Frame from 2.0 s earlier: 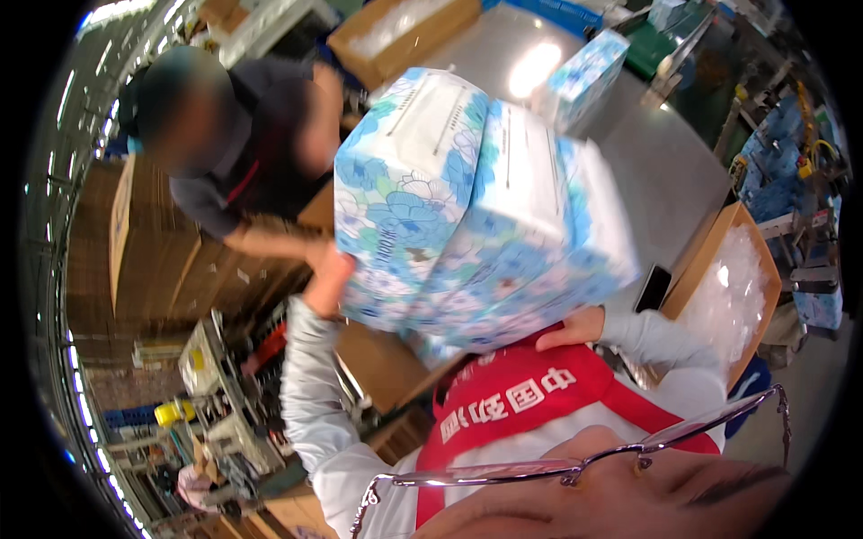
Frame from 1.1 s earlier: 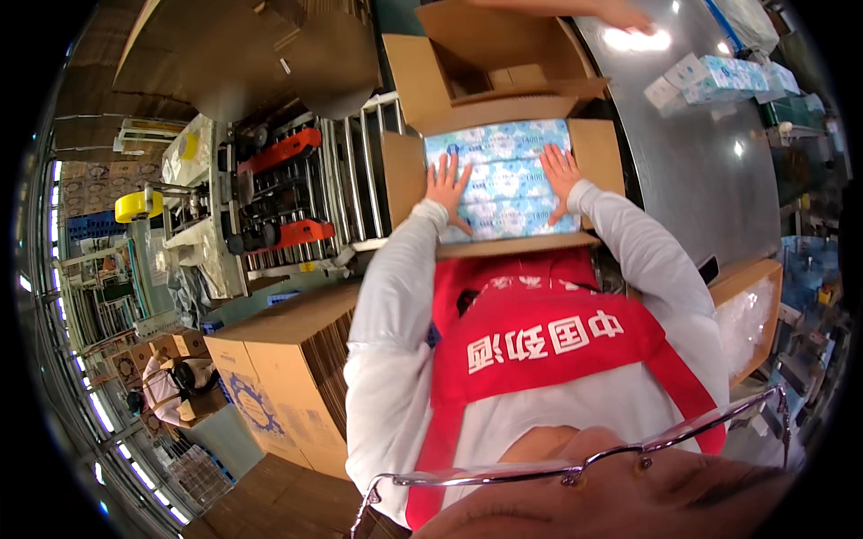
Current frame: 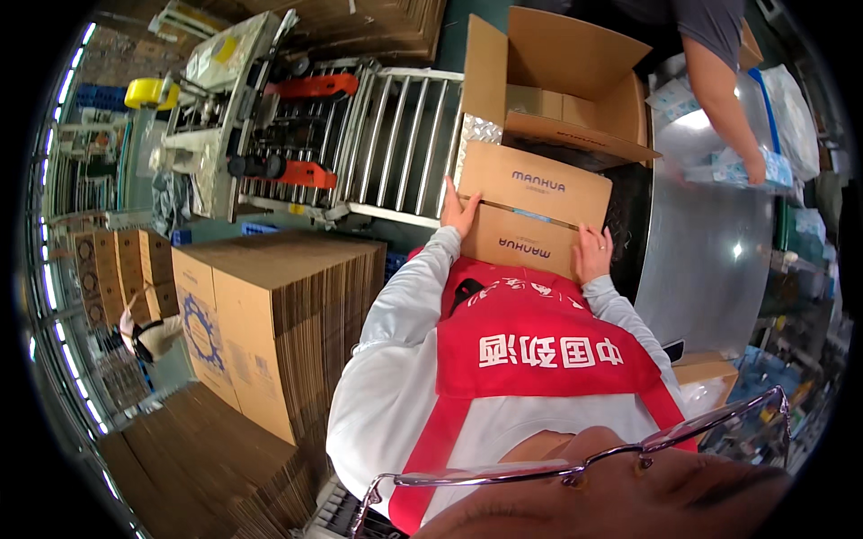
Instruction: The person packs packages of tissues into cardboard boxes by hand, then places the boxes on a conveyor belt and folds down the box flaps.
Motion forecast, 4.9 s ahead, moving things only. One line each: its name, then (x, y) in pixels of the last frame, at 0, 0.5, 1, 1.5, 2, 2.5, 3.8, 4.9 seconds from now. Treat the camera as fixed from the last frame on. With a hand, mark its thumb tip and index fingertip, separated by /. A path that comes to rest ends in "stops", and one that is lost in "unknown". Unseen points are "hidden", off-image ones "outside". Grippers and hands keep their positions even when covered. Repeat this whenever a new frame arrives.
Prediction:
brown cardboard box: (531, 213) (424, 170) (293, 118) (264, 140) (264, 140) (264, 140) hidden hidden
brown cardboard box: (232, 337) (232, 337) (232, 337) (232, 337) (231, 350) (199, 384) (568, 197) (598, 236)
left hand: (480, 196)/(444, 176) (413, 147)/(379, 125) (333, 125)/(317, 107) (380, 193)/(356, 170) (289, 325)/(264, 320) (574, 306)/(469, 376) (388, 147)/(332, 127) (561, 244)/(566, 217)
right hand: (577, 245)/(583, 224) (538, 203)/(529, 208) (391, 116)/(402, 116) (453, 236)/(456, 232) (542, 236)/(547, 235) (545, 235)/(550, 206) (659, 234)/(701, 220) (651, 231)/(656, 210)

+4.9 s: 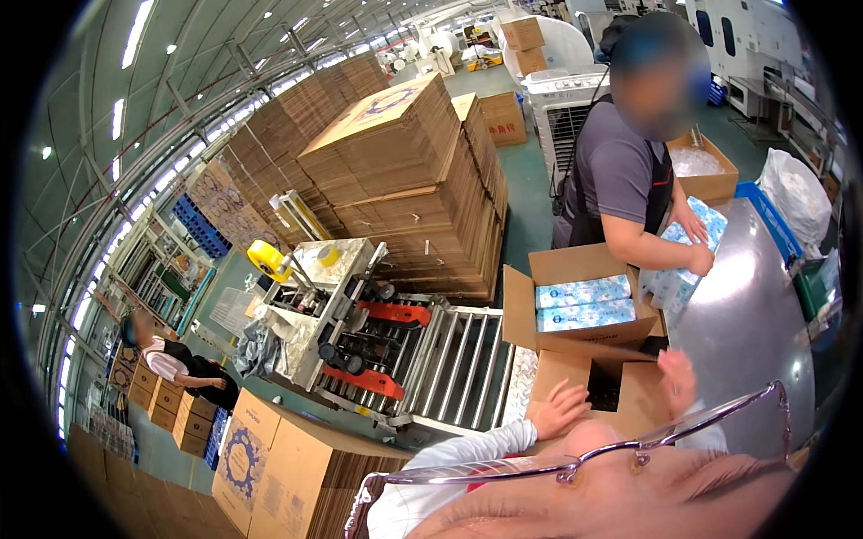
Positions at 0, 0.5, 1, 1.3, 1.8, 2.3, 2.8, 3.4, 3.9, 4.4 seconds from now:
brown cardboard box: (600, 391) (514, 382) (565, 387) (572, 386) (572, 408) (576, 401) stops
blue floral tissue pack: hidden hidden hidden hidden hidden hidden (784, 287) (755, 331) (783, 306) (745, 310)
left hand: (585, 417)/(587, 396) (439, 375)/(436, 360) (495, 390)/(505, 388) (515, 389)/(499, 370) (491, 390)/(492, 384) (501, 396)/(497, 390) (568, 390)/(552, 360) (711, 376)/(720, 331) (711, 362)/(707, 308) (654, 386)/(643, 329)
right hand: (659, 383)/(659, 364) (591, 398)/(605, 393) (498, 424)/(498, 410) (520, 428)/(530, 407) (629, 418)/(648, 407) (641, 410)/(657, 386) (740, 324)/(743, 287) (744, 331)/(751, 307) (769, 298)/(769, 283) (737, 309)/(749, 263)

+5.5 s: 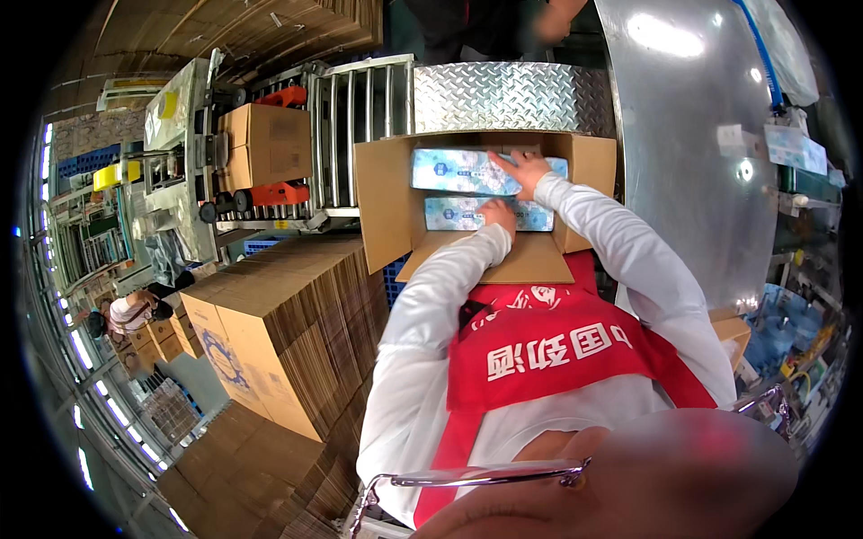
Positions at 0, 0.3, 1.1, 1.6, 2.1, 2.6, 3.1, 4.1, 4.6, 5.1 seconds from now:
blue floral tissue pack: (485, 171) (489, 185) hidden hidden (503, 173) (503, 173) (503, 173) hidden hidden hidden
blue floral tissue pack: (796, 148) (796, 148) (758, 227) (711, 224) (495, 138) (482, 157) (481, 137) (501, 142) (521, 143) (521, 143)
blue floral tissue pack: hidden hidden hidden hidden (747, 133) (747, 133) (747, 133) (759, 136) (703, 135) (683, 119)
small clear plastic piece: hidden hidden hidden hidden hidden (614, 260) (524, 224) hidden hidden hidden
left hand: (504, 218)/(499, 205) (478, 224)/(462, 206) (675, 204)/(703, 159) (587, 212)/(627, 155) (477, 151)/(510, 125) (471, 186)/(506, 170) (476, 142)/(509, 127) (487, 187)/(494, 142) (697, 164)/(703, 129) (684, 166)/(692, 131)
right hand: (519, 195)/(490, 154) (501, 203)/(492, 187) (731, 260)/(742, 256) (663, 354)/(677, 352) (684, 387)/(695, 380) (629, 276)/(631, 271) (537, 232)/(538, 220) (710, 136)/(722, 125) (690, 161)/(704, 139) (817, 353)/(816, 365)

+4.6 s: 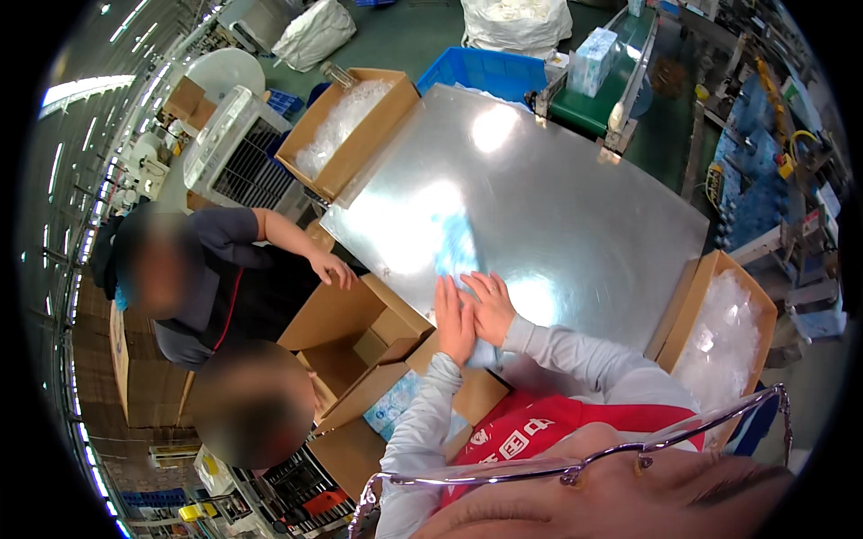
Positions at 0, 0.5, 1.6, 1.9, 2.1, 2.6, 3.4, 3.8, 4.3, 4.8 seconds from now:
blue floral tissue pack: (461, 276) (445, 284) (448, 283) (453, 291) (452, 300) (446, 305) (485, 332) (368, 343) (403, 474) (420, 448)
blue floral tissue pack: (593, 62) (593, 62) (593, 62) (529, 161) (517, 190) (492, 280) (531, 328) (436, 373) (362, 465) (390, 451)
blue floral tissue pack: hidden (669, 51) (669, 51) (669, 51) (669, 51) (530, 160) (567, 323) (405, 477) (306, 471) (347, 456)
left hand: (472, 306)/(450, 280) (480, 308)/(452, 287) (481, 306)/(456, 284) (477, 303)/(453, 281) (478, 309)/(453, 287) (479, 302)/(427, 280) (483, 332)/(483, 328) (345, 402)/(354, 378) (383, 472)/(347, 437) (404, 473)/(362, 439)
right hand: (465, 312)/(454, 287) (580, 387)/(546, 429) (627, 363)/(588, 409) (482, 156)/(493, 141) (484, 214)/(493, 196) (500, 175)/(509, 159) (578, 324)/(577, 319) (520, 433)/(510, 401) (423, 402)/(425, 362) (384, 386)/(392, 381)

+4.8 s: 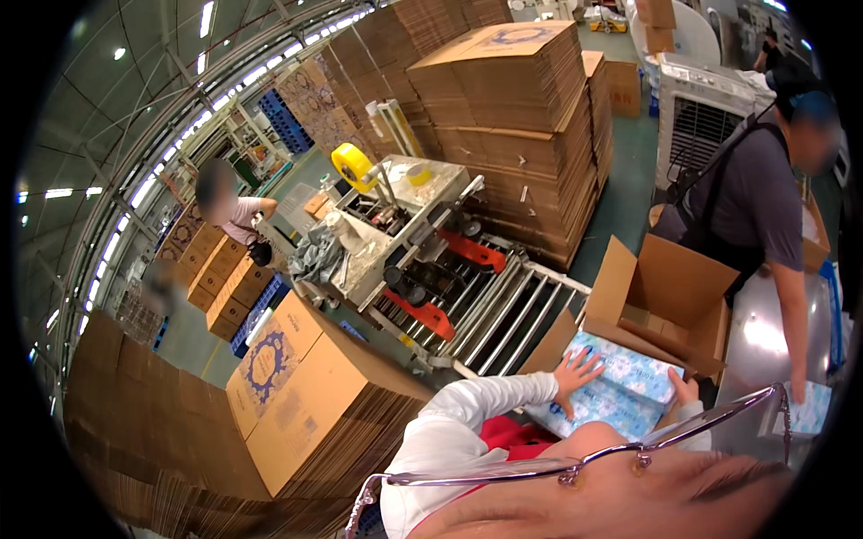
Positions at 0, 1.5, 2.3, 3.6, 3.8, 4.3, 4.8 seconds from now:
brown cardboard box: (607, 391) (622, 393) (598, 379) (436, 272) (436, 272) (436, 272) hidden
brown cardboard box: (290, 391) (290, 391) (290, 391) (290, 391) (300, 390) (379, 400) (616, 379)
left hand: (564, 415)/(602, 362) (576, 407)/(581, 351) (553, 355)/(543, 326) (408, 379)/(382, 357) (380, 402)/(360, 387) (621, 415)/(559, 439) (475, 288)/(496, 289)
right hand: (670, 367)/(662, 369) (644, 390)/(663, 361) (624, 419)/(626, 422) (595, 448)/(600, 446) (618, 440)/(621, 439) (626, 426)/(630, 417) (712, 432)/(730, 423)

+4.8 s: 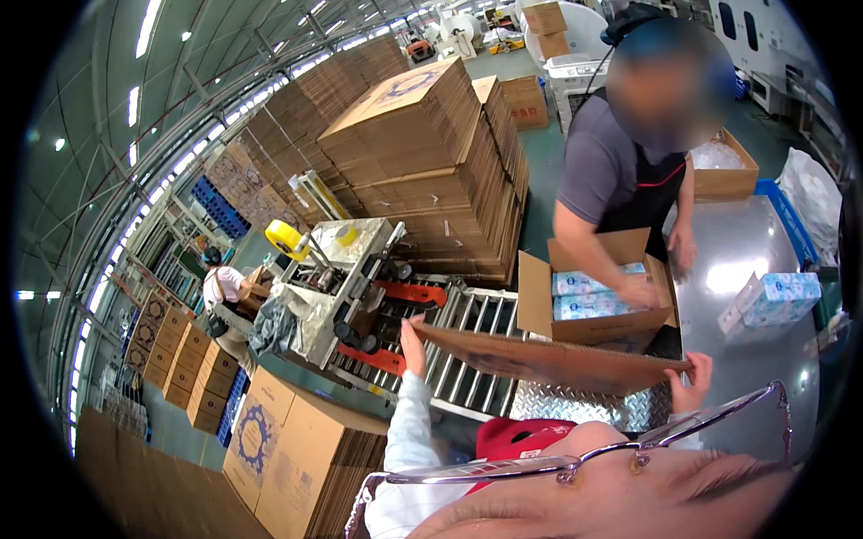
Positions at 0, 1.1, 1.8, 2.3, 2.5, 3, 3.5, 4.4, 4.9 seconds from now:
brown cardboard box: (553, 360) (601, 396) (569, 377) (521, 370) (589, 377) (578, 384) (586, 374) (602, 375) (602, 375)
left hand: (404, 321)/(423, 318) (577, 434)/(572, 401) (543, 381)/(541, 353) (444, 384)/(450, 381) (518, 367)/(524, 357) (512, 375)/(507, 362) (508, 376)/(507, 374) unknown
right hand: (671, 372)/(685, 357) (633, 359)/(681, 323) (632, 382)/(637, 357) (555, 387)/(547, 380) (509, 387)/(521, 381) (627, 399)/(663, 357) (646, 395)/(659, 367) (656, 410)/(673, 380) (774, 280)/(784, 270)

